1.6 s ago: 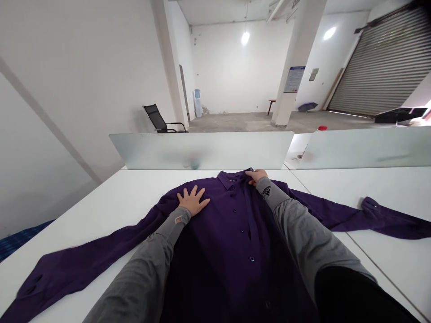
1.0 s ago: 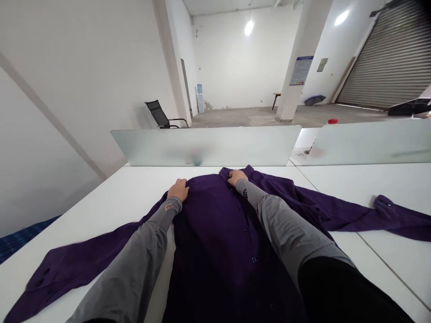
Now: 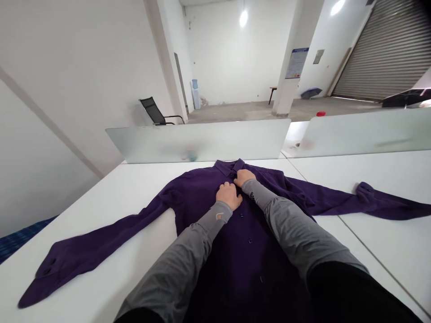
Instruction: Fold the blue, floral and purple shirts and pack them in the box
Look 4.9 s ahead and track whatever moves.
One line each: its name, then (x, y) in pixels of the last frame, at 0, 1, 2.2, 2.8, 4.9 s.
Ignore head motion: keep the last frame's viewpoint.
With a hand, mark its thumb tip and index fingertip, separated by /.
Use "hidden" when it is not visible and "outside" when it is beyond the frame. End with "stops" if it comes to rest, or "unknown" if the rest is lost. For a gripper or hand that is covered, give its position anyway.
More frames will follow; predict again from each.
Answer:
purple button-up shirt: (239, 229) (240, 235) (249, 277) (246, 291) hidden
left hand: (239, 195)/(235, 190) (242, 189)/(239, 181) outside outside (262, 233)/(258, 216)
right hand: (235, 180)/(236, 178) (241, 177)/(239, 172) outside outside unknown

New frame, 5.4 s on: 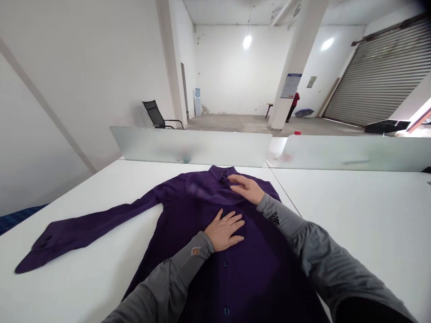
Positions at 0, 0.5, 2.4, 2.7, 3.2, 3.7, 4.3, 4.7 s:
left hand: (242, 239)/(246, 222) (212, 196)/(215, 190) unknown
right hand: (232, 185)/(230, 178) (274, 191)/(275, 194) (238, 202)/(237, 195) (254, 190)/(252, 187) (245, 201)/(248, 191) (257, 197)/(257, 187) (241, 204)/(244, 195) (242, 205)/(244, 196)

